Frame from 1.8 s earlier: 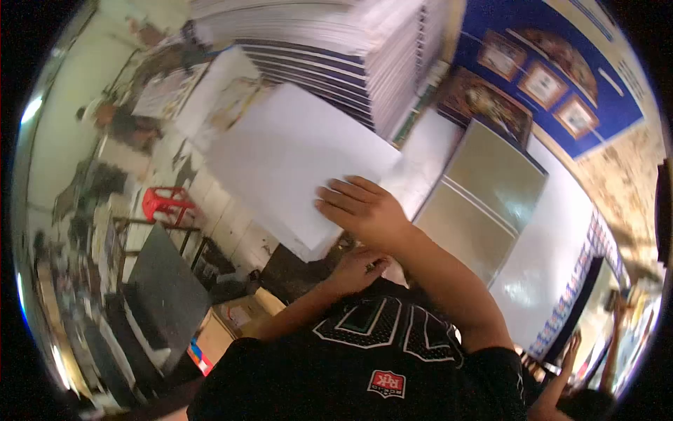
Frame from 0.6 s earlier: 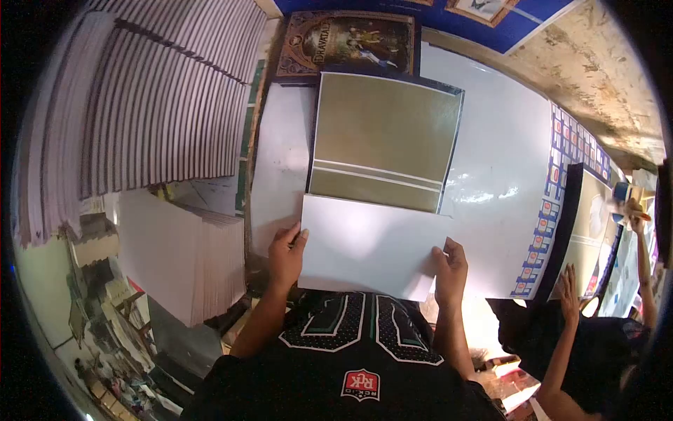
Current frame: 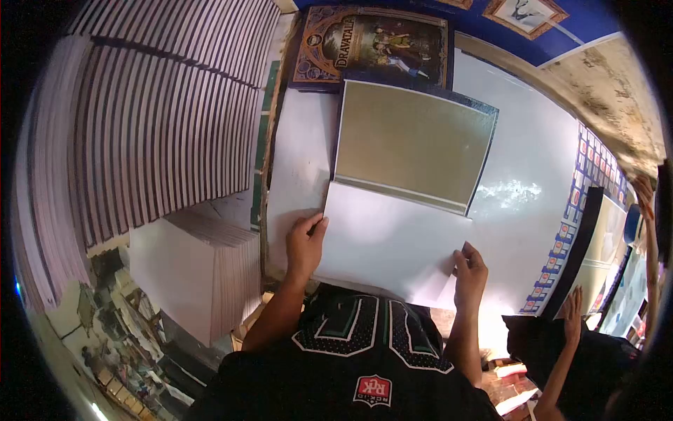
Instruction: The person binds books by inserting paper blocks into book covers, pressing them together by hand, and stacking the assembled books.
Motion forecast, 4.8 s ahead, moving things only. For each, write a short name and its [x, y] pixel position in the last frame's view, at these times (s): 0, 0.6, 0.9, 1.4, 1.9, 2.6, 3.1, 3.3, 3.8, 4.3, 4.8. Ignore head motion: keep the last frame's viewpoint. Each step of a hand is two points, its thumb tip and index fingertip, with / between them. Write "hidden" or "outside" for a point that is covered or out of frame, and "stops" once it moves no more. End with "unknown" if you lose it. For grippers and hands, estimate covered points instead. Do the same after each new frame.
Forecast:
left hand: [326, 218]/[321, 210] [325, 222]/[322, 214] [324, 221]/[320, 215] [325, 219]/[322, 214] [325, 220]/[321, 214] [322, 216]/[316, 209] [326, 211]/[319, 203] [325, 209]/[319, 201] [322, 205]/[317, 197] [324, 209]/[318, 202] [327, 218]/[323, 213]

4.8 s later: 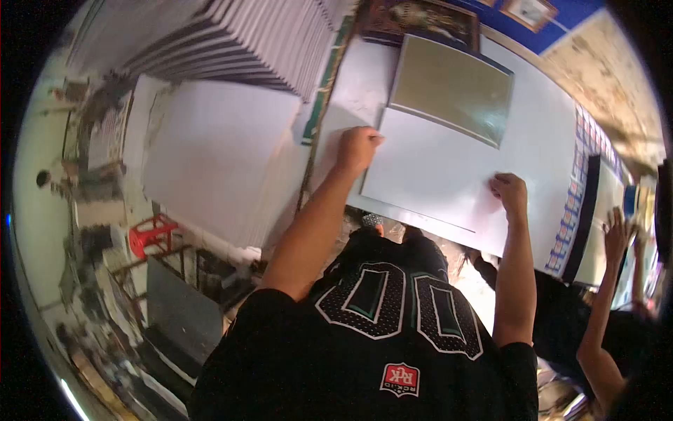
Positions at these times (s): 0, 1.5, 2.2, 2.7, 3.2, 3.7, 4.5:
white paper block: [433, 173] [441, 169] [445, 165] [449, 167] [430, 169] [418, 164] [418, 165]
navy illustrated hardcover case: [445, 121] [445, 121] [445, 121] [445, 121] [446, 130] [458, 125] [460, 119]
left hand: [383, 137]/[377, 135] [384, 136]/[380, 131] [450, 157]/[432, 127] [450, 152]/[434, 124] [430, 220]/[427, 192] [390, 203]/[400, 181] [387, 199]/[401, 183]
right hand: [493, 178]/[493, 177] [494, 178]/[496, 175] [493, 178]/[496, 175] [501, 151]/[508, 146] [494, 78]/[495, 64] [541, 108]/[534, 94] [512, 82]/[479, 96]

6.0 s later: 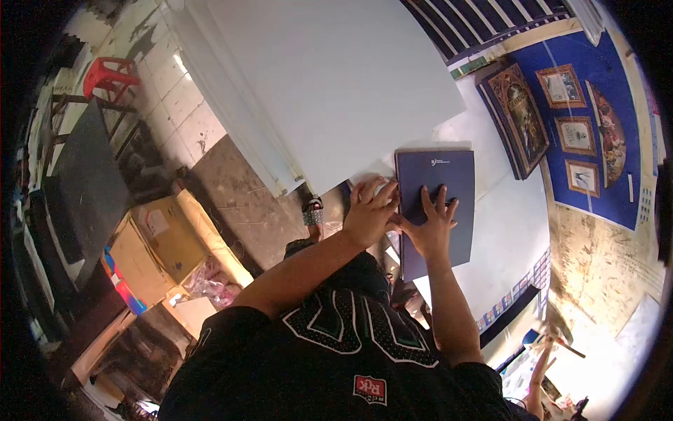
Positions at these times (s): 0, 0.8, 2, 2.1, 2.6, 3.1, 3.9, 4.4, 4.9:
navy illustrated hardcover case: [435, 210] [436, 209] [490, 226] [493, 246] [476, 237] [528, 156] [522, 114] stops
left hand: [395, 226]/[397, 196] [395, 229]/[397, 198] [444, 276]/[450, 259] [433, 229]/[434, 212] [442, 196]/[444, 197] [444, 189]/[444, 168] [357, 234]/[353, 213] [415, 197]/[420, 163] [419, 191]/[420, 164]
right hand: [393, 218]/[423, 186] [413, 203]/[423, 187] [503, 260]/[514, 237] [521, 276]/[533, 255] [520, 279]/[532, 258] [534, 191]/[532, 182] [506, 144]/[496, 157] [448, 219]/[465, 208] [499, 244]/[505, 243]

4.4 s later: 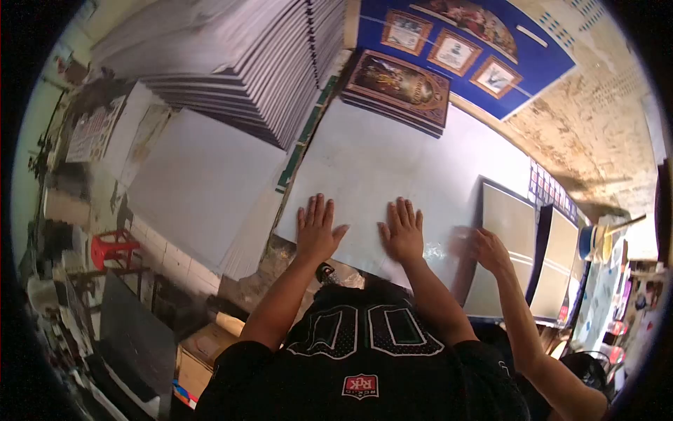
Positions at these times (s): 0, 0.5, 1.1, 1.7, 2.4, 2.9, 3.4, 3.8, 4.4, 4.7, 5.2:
navy illustrated hardcover case: [505, 253] [505, 253] [492, 244] [418, 198] [398, 186] stops
white paper block: [202, 184] [202, 184] [202, 184] [202, 184] [202, 184] [202, 184] [230, 196] [411, 193] [393, 231] [390, 227] [388, 220]
left hand: [345, 224]/[329, 197] [344, 217]/[331, 198] [469, 211]/[466, 218] [362, 160]/[358, 168] [346, 168]/[320, 160] [315, 270]/[309, 254] [271, 292]/[269, 276] [315, 213]/[284, 173] [346, 205]/[339, 196] [339, 206]/[333, 202] [339, 197]/[333, 193]
right hand: [385, 221]/[394, 201] [459, 203]/[465, 198] [525, 234]/[524, 245] [462, 196]/[463, 197] [469, 205]/[475, 197] [270, 228]/[236, 176] [295, 242]/[277, 227] [496, 226]/[498, 221] [444, 236]/[449, 228] [442, 234]/[446, 227] [438, 235]/[441, 233]

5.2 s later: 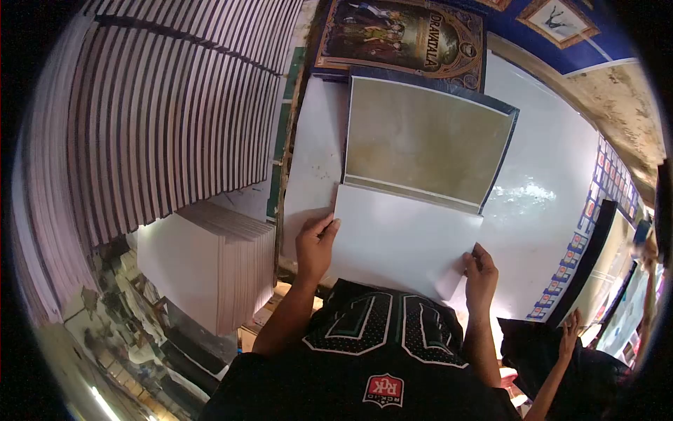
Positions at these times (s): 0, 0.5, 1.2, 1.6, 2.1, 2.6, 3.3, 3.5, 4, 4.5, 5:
white paper block: [402, 241] [402, 243] [401, 243] [402, 242] [394, 232] [394, 225] [395, 225] [393, 226] [400, 237] [396, 241] [395, 243]
left hand: [337, 221]/[332, 213] [338, 219]/[333, 211] [338, 220]/[326, 208] [338, 219]/[325, 205] [336, 216]/[325, 204] [336, 214]/[326, 197] [338, 216]/[324, 196] [338, 217]/[322, 193] [342, 224]/[325, 196] [335, 223]/[320, 196] [332, 225]/[322, 203]

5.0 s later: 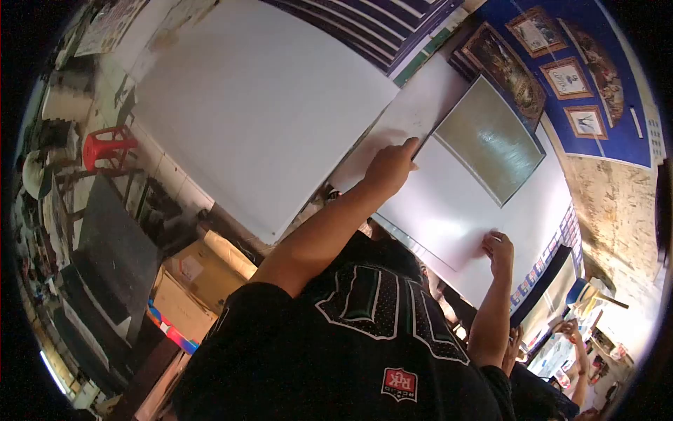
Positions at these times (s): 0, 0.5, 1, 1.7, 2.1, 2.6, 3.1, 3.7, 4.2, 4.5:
navy illustrated hardcover case: [467, 169] [467, 169] [467, 169] [460, 170] [465, 169] [485, 182] [492, 186] [484, 184] [489, 191] [454, 199]
white paper block: [442, 207] [446, 204] [454, 207] [457, 207] [442, 209] [443, 194] [445, 195] [438, 194] [442, 195] [415, 208]
left hand: [415, 164]/[413, 142] [460, 196]/[460, 165] [453, 196]/[450, 167] [454, 198]/[454, 185] [426, 250]/[435, 225] [403, 217]/[417, 201] [403, 214]/[415, 202] [400, 216]/[411, 203] [401, 214]/[413, 201] [397, 214]/[404, 192]
right hand: [489, 230]/[491, 228] [464, 206]/[471, 190] [460, 210]/[464, 194] [539, 142]/[548, 134] [538, 153]/[544, 143] [548, 218]/[554, 208] [559, 190]/[520, 171] [546, 192]/[511, 175] [542, 205]/[506, 176] [429, 229]/[442, 170]

